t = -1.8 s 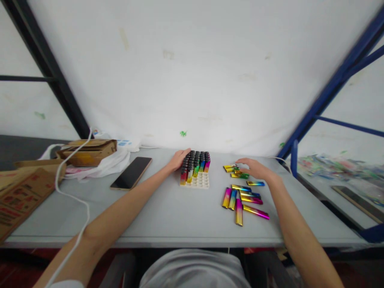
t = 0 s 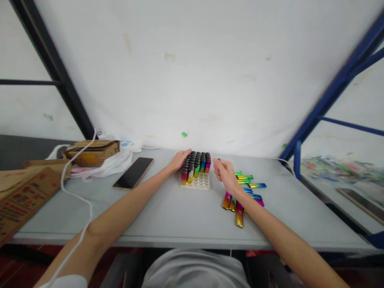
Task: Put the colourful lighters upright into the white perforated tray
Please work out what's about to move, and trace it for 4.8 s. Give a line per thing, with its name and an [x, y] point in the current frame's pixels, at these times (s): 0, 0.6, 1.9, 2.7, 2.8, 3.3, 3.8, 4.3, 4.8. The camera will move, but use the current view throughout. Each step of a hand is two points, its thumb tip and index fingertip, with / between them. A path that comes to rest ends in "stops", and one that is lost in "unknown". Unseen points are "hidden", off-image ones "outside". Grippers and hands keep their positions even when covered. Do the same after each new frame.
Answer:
green-gold lighter: [218, 163] [203, 169] [197, 169] [197, 169] [197, 169] [197, 169] [197, 169] hidden hidden
green-gold lighter: [238, 173] [238, 173] [234, 173] [226, 163] [219, 165] [219, 168] [211, 169] [203, 171] [197, 174]
right hand: [213, 159]/[218, 171] [203, 168]/[203, 174] [236, 176]/[233, 172] [225, 156]/[223, 164] [218, 159]/[216, 166] [210, 164]/[218, 176] unknown

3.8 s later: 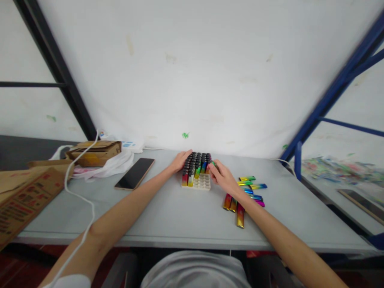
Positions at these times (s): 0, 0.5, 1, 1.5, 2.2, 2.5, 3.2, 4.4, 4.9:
green-gold lighter: [212, 170] [205, 171] [198, 174] [197, 175] [197, 175] [197, 175] [197, 175] hidden hidden
green-gold lighter: [247, 178] [247, 178] [247, 178] [247, 178] [228, 161] [216, 169] [221, 170] [199, 177] [197, 179]

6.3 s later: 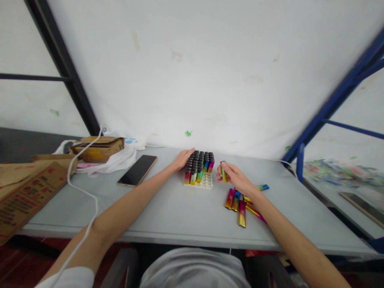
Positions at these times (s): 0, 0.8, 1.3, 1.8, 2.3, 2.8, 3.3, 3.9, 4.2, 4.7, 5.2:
green-gold lighter: [224, 172] [226, 169] [212, 179] [204, 175] [205, 173] [204, 171] [205, 167] [205, 167] hidden hidden hidden
blue-gold lighter: [236, 201] [236, 201] [236, 201] [236, 201] [236, 201] [236, 201] [236, 201] [236, 201] [231, 198] [229, 181] [229, 181]
pink-gold lighter: [242, 214] [242, 214] [242, 214] [242, 214] [242, 214] [242, 214] [242, 214] [241, 213] [238, 209] [235, 189] [245, 168]
pink-gold lighter: [255, 212] [255, 212] [255, 212] [255, 212] [255, 212] [255, 212] [255, 212] [255, 212] [258, 208] [258, 201] [259, 192]
pink-gold lighter: [261, 203] [261, 203] [261, 203] [261, 203] [261, 203] [261, 203] [261, 203] [261, 203] [261, 203] [254, 188] [253, 186]
blue-gold lighter: [257, 197] [257, 197] [257, 197] [257, 197] [257, 197] [257, 197] [257, 197] [257, 197] [257, 197] [248, 181] hidden
right hand: [222, 164]/[219, 174] [217, 166]/[223, 177] [208, 173]/[215, 181] [200, 179]/[204, 181] [201, 179]/[205, 182] [201, 179]/[204, 182] [204, 186]/[204, 186] [241, 245]/[233, 218] [244, 245]/[232, 213] [238, 200]/[230, 187] [250, 156]/[243, 168]

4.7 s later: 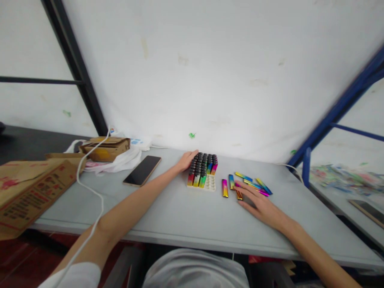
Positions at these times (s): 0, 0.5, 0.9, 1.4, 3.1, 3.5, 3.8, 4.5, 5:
pink-gold lighter: [239, 192] [249, 171] [229, 175] [225, 174] [216, 170] stops
pink-gold lighter: [262, 206] [264, 195] stops
blue-gold lighter: [244, 177] [244, 177] [244, 177] [244, 177] [244, 177] [244, 177] [241, 173] [235, 165] [225, 169]
right hand: [241, 203]/[233, 190] [254, 159]/[247, 171] [224, 162]/[221, 173] [221, 170]/[222, 173] [217, 170]/[218, 176] [214, 176]/[216, 176] [231, 169]/[230, 170] [233, 164]/[233, 165] [222, 167]/[223, 176]

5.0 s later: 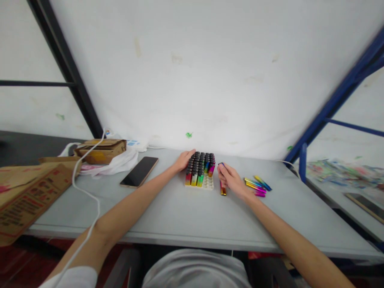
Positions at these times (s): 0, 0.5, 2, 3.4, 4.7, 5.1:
blue-gold lighter: [221, 167] [227, 171] [208, 168] stops
blue-gold lighter: [252, 182] [252, 182] [252, 182] [249, 174] [219, 177] [214, 183]
right hand: [219, 166]/[220, 174] [220, 168]/[225, 178] [207, 172]/[206, 165] [243, 174]/[245, 174] [209, 180]/[213, 178] [204, 189]/[208, 184]

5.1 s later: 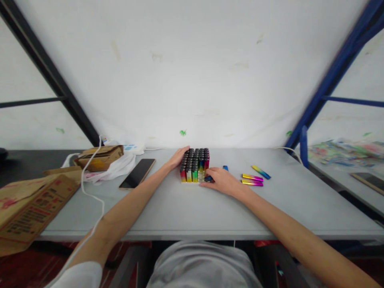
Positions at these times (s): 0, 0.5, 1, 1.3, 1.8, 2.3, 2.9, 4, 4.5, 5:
blue-gold lighter: [209, 178] [213, 169] [215, 169] [216, 168] [213, 167] [204, 166] [202, 167] stops
blue-gold lighter: [261, 172] [261, 172] [261, 172] [261, 172] [261, 172] [261, 172] [261, 172] [240, 149] [222, 160] [222, 166]
right hand: [201, 185]/[206, 179] [203, 172]/[206, 172] unknown

